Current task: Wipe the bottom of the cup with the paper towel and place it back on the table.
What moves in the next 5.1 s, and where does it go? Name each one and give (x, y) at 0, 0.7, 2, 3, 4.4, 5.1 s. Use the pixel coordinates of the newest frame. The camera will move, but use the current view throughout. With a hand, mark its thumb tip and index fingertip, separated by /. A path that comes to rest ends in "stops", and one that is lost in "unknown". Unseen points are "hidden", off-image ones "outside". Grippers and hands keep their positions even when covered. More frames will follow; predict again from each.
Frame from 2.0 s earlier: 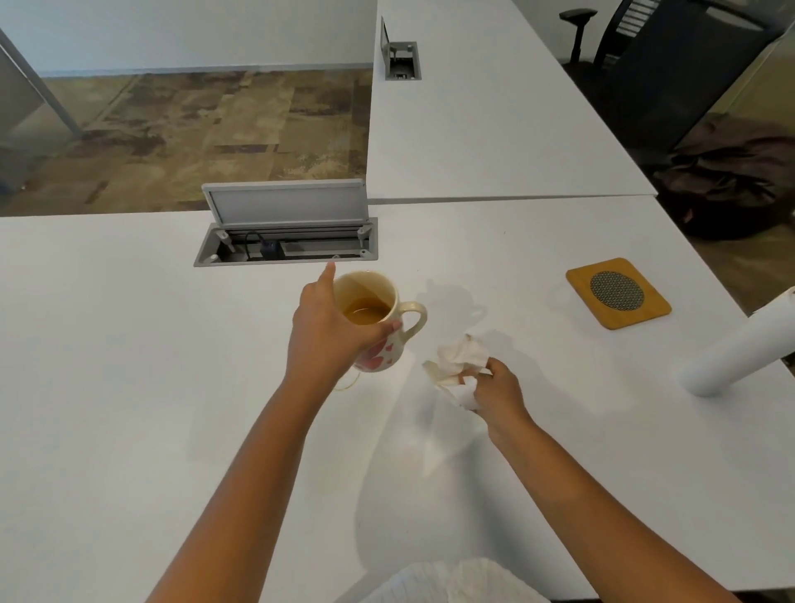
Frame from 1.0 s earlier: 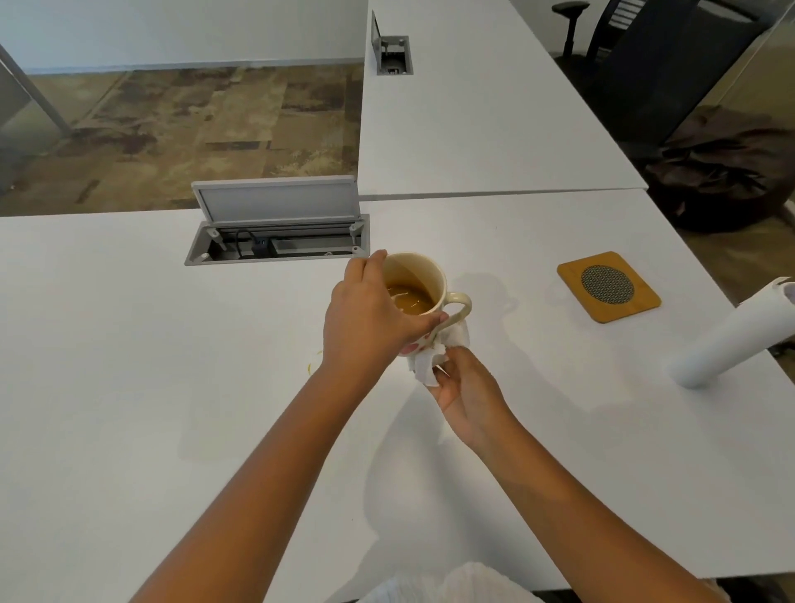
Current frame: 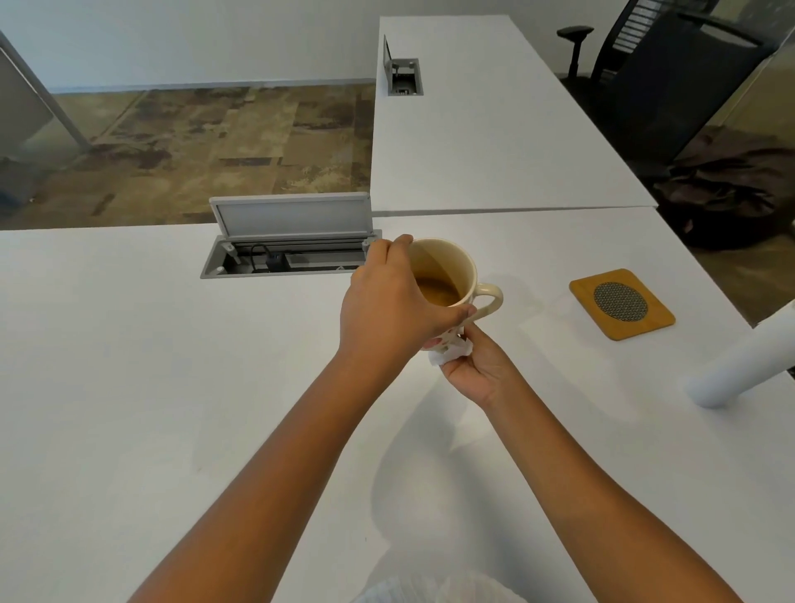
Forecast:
cream mug with pink pattern: (439, 292) (443, 301) (395, 329) (416, 346) (413, 337) (407, 365)
crumpled white paper towel: (452, 351) (422, 371) (476, 390) (429, 407) (438, 395) (415, 396)
left hand: (476, 301)/(413, 223) (479, 305)/(419, 233) (428, 332)/(371, 266) (447, 351)/(392, 286) (439, 344)/(390, 279) (434, 384)/(386, 305)
right hand: (447, 307)/(427, 304) (427, 316)/(406, 318) (465, 386)/(461, 377) (433, 394)/(442, 382) (449, 382)/(443, 371) (410, 380)/(421, 382)

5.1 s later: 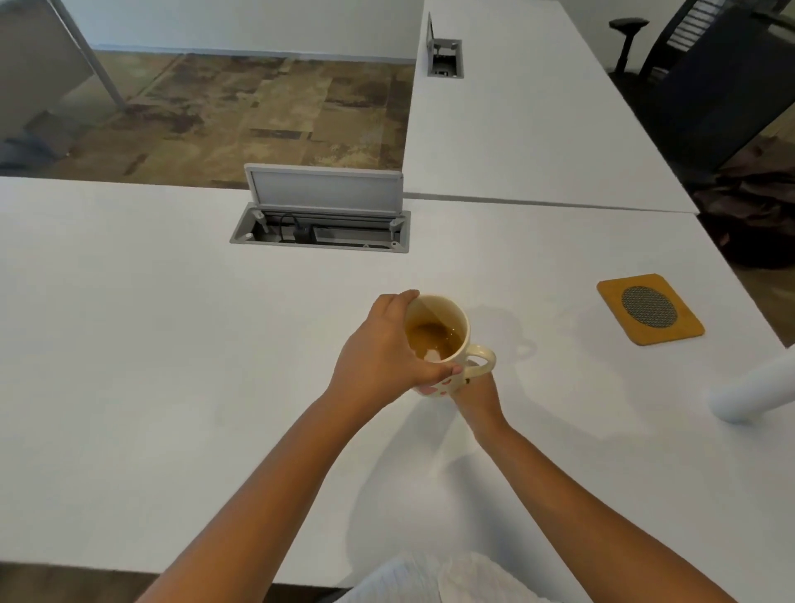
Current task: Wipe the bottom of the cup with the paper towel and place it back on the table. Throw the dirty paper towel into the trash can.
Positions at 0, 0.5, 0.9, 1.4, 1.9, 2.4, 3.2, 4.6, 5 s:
cream mug with pink pattern: (435, 342) (305, 343) (290, 349) (293, 333) (327, 335) (348, 329) stops
crumpled white paper towel: (433, 377) (420, 377) hidden hidden hidden hidden hidden (535, 416) (692, 468)
left hand: (460, 363)/(419, 281) (329, 350)/(273, 304) (313, 351)/(257, 312) (318, 334)/(265, 295) (350, 342)/(299, 293) (371, 335)/(327, 294) (358, 362)/(332, 335) (530, 413)/(530, 416) (695, 464)/(711, 469)
right hand: (431, 360)/(441, 363) (420, 381)/(419, 365) (397, 392)/(392, 359) (383, 384)/(358, 369) (361, 404)/(343, 387) (458, 387)/(446, 371) (580, 404)/(574, 373) (541, 409)/(533, 400) (702, 426)/(676, 415)

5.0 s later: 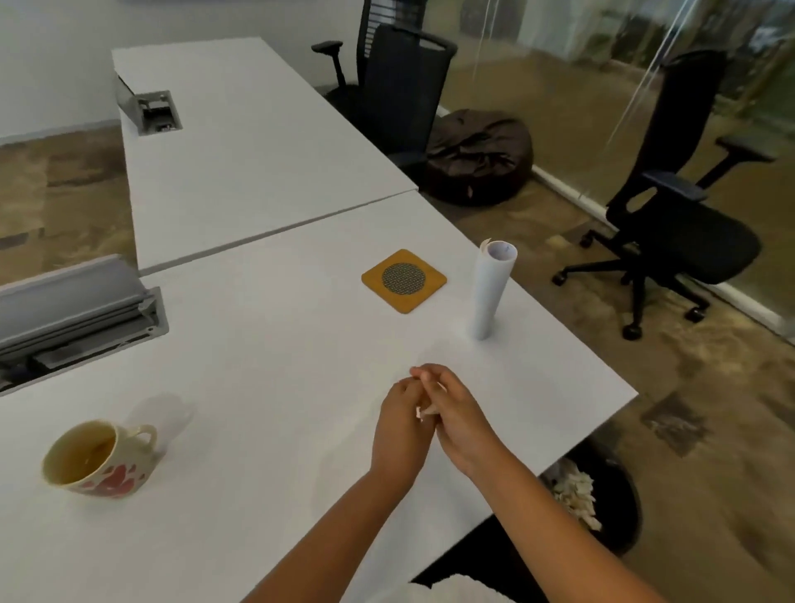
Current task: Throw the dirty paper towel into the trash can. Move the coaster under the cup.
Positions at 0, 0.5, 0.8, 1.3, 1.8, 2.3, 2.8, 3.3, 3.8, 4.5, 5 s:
crumpled white paper towel: (427, 409) (535, 424) (596, 433) (693, 446) hidden hidden hidden hidden hidden hidden hidden
square wooden coaster with mesh center: (402, 280) (402, 280) (402, 280) (402, 280) (402, 280) (402, 280) (402, 280) (404, 284) (389, 309) (317, 378) (284, 407)
left hand: (429, 404)/(439, 401) (583, 389)/(634, 365) (701, 394)/outside (638, 434)/(682, 414) (539, 375)/(556, 377) (422, 326)/(427, 319) (372, 301)/(370, 300) (378, 290)/(378, 297) (377, 329)/(379, 318) (288, 435)/(286, 408) (244, 460)/(243, 429)
right hand: (420, 373)/(406, 373) (674, 311)/(636, 356) outside (768, 431)/(736, 432) (656, 372)/(624, 369) (454, 303)/(434, 312) (406, 285)/(420, 267) (419, 267)/(437, 261) (426, 297)/(426, 285) (359, 374)/(357, 348) (323, 415)/(324, 389)

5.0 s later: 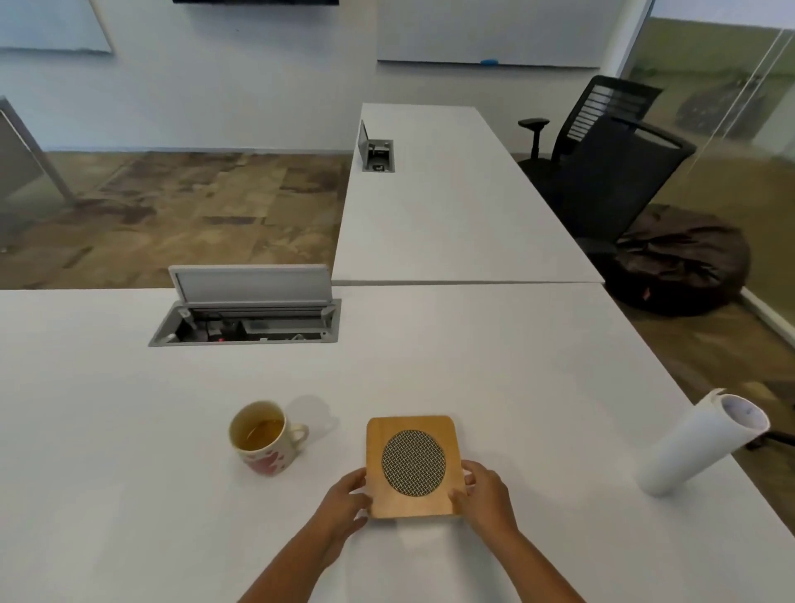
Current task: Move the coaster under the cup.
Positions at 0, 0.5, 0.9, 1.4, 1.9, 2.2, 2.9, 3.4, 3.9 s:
cream mug with pink pattern: (263, 438) (263, 438) (263, 438) (263, 438) (263, 438) (268, 438) (316, 426) (393, 421) (413, 425)
square wooden coaster with mesh center: (414, 465) (407, 443) stops
left hand: (368, 505)/(375, 471) (369, 475)/(368, 455) (362, 475)/(360, 447) (280, 499)/(256, 487) (216, 439)/(235, 425) (212, 423)/(251, 414) (267, 405)/(300, 405) (355, 390)/(387, 400) (380, 395)/(412, 409)
right hand: (449, 495)/(456, 465) (442, 469)/(449, 445) (445, 464)/(449, 443) (397, 434)/(394, 430) (310, 410)/(307, 413) (303, 399)/(286, 414) (342, 394)/(323, 409) (418, 393)/(409, 403) (437, 399)/(428, 402)

